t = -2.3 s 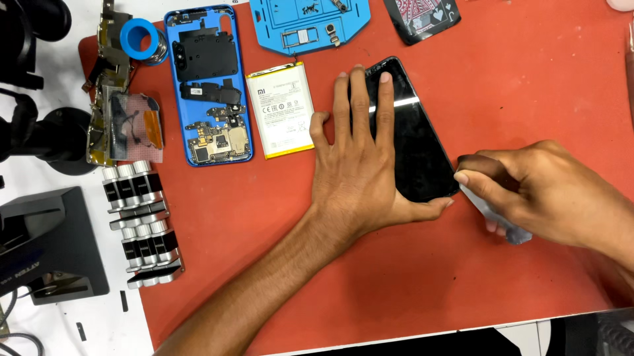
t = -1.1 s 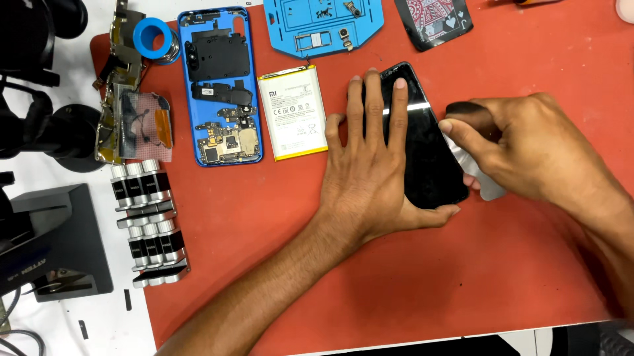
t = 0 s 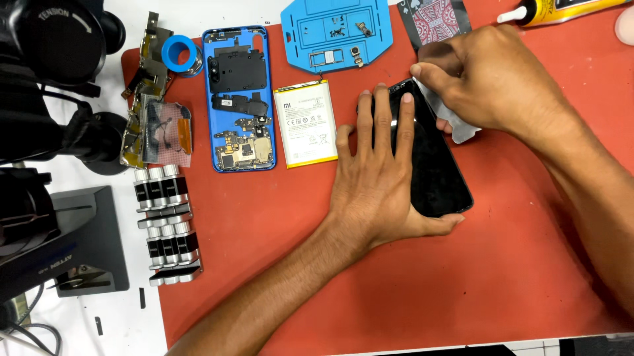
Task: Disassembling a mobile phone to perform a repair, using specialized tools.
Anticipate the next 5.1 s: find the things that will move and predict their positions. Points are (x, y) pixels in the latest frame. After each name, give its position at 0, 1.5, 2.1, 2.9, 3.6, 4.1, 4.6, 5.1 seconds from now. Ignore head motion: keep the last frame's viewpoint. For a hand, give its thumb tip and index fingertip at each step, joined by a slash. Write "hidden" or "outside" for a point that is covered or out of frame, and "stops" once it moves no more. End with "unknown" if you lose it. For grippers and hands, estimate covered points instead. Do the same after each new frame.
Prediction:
thin metal pry tool: (444, 97) (457, 86) (454, 88) (453, 93) (499, 196) (507, 212) (508, 215) (520, 205)
right hand: (419, 66)/(440, 89) (431, 78)/(449, 98) (430, 80)/(449, 106) (432, 81)/(453, 107) (469, 184)/(500, 208) (476, 196)/(505, 225) (476, 194)/(509, 231) (492, 184)/(489, 204)

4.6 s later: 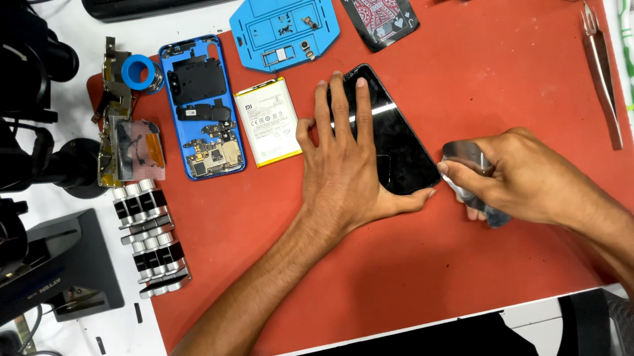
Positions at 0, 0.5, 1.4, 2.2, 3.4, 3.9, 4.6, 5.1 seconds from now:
black phone screen assembly: (388, 132) (389, 131) (398, 143) (376, 134) (374, 148) stops
thin metal pry tool: (474, 182) (484, 171) (520, 70) (494, 92) (422, 83) (422, 87) (419, 100) (421, 121)
left hand: (433, 193)/(361, 82) (434, 191)/(359, 81) (392, 172)/(449, 139) (411, 122)/(347, 56) (403, 225)/(373, 94) stops
right hand: (442, 167)/(476, 198) (455, 155)/(456, 174) (506, 33)/(536, 17) (462, 75)/(472, 85) (391, 71)/(403, 90) (390, 77)/(409, 96) (393, 89)/(408, 112) (394, 109)/(411, 137)

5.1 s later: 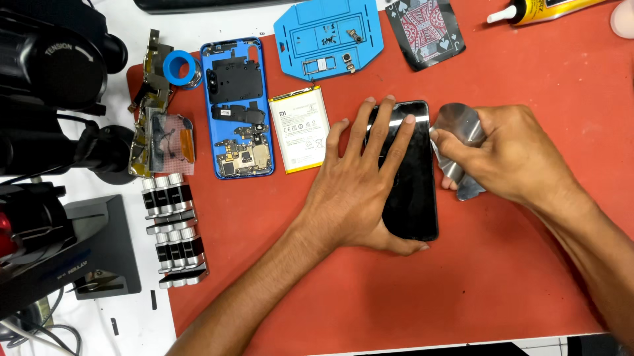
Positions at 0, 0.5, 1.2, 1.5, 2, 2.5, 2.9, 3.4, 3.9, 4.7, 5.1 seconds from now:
thin metal pry tool: (459, 149) (462, 185) (466, 221) (468, 229) (468, 237) (468, 246) (468, 251) (470, 256) (470, 262) (471, 258) (473, 254)
right hand: (433, 133)/(447, 164) (437, 174)/(451, 196) (441, 209)/(457, 238) (442, 214)/(460, 248) (444, 223)/(459, 260) (445, 232)/(458, 267) (445, 235)/(459, 273) (446, 239)/(460, 276) (445, 245)/(466, 286) (446, 238)/(457, 281) (451, 234)/(452, 266)

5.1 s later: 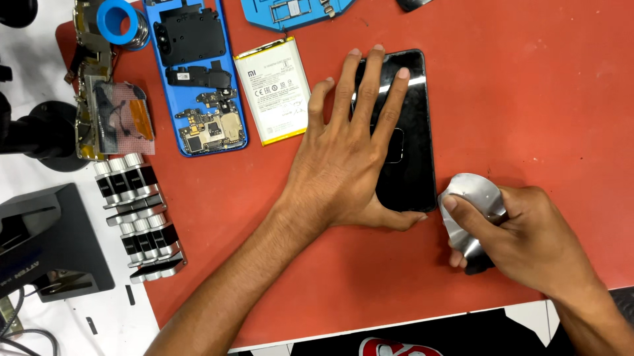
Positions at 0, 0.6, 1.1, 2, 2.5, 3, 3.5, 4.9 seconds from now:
thin metal pry tool: (473, 221) (470, 216) (467, 219) (462, 207) (464, 219) (463, 204) (463, 203) (461, 173)
right hand: (448, 200)/(450, 235) (444, 201)/(450, 231) (442, 207)/(464, 242) (437, 190)/(455, 229) (439, 202)/(451, 239) (437, 187)/(449, 221) (445, 205)/(465, 204) (442, 142)/(460, 172)

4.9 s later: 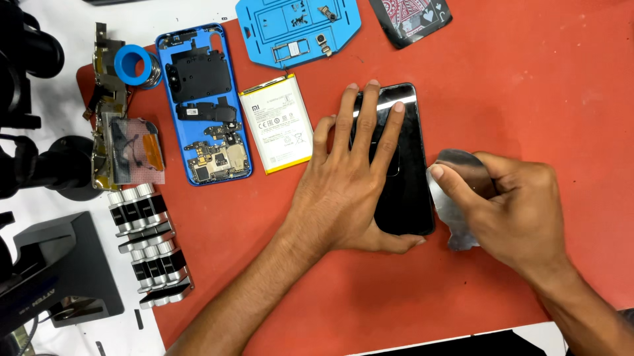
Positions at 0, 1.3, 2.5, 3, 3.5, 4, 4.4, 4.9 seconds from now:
thin metal pry tool: (460, 198) (455, 147) (451, 132) (448, 118) (441, 91) (449, 101) (451, 101) (444, 89)
right hand: (440, 168)/(458, 197) (431, 113)/(467, 151) (422, 92)/(440, 127) (419, 77)/(479, 116) (414, 50)/(471, 90) (416, 72)/(423, 81) (412, 72)/(429, 98) (413, 55)/(433, 71)

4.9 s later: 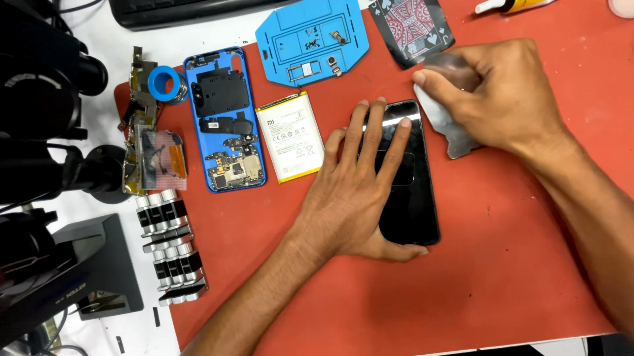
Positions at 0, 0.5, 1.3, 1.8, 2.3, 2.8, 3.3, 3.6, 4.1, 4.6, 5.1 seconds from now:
black phone screen assembly: (404, 173) (395, 173) (388, 163) (386, 156) (388, 173) (382, 174) stops
thin metal pry tool: (449, 105) (472, 111) (500, 144) (501, 152) stops
translucent needle-tip squeeze bottle: (623, 6) (623, 6) (623, 6) (623, 6) (623, 6) (623, 6) outside outside (588, 19) (511, 84) (517, 121)
left hand: (429, 252)/(404, 124) (393, 174)/(402, 127) (435, 149)/(359, 112) (425, 190)/(408, 115) (426, 213)/(424, 139) (633, 12)/outside outside outside outside (491, 112)/(471, 87) (463, 202)/(443, 126)
right hand: (418, 74)/(437, 88) (443, 83)/(453, 84) (461, 107)/(472, 105) (484, 111)/(477, 96) (511, 84)/(512, 103) outside outside outside (627, 36)/outside (540, 120)/(547, 40) (532, 153)/(505, 98)

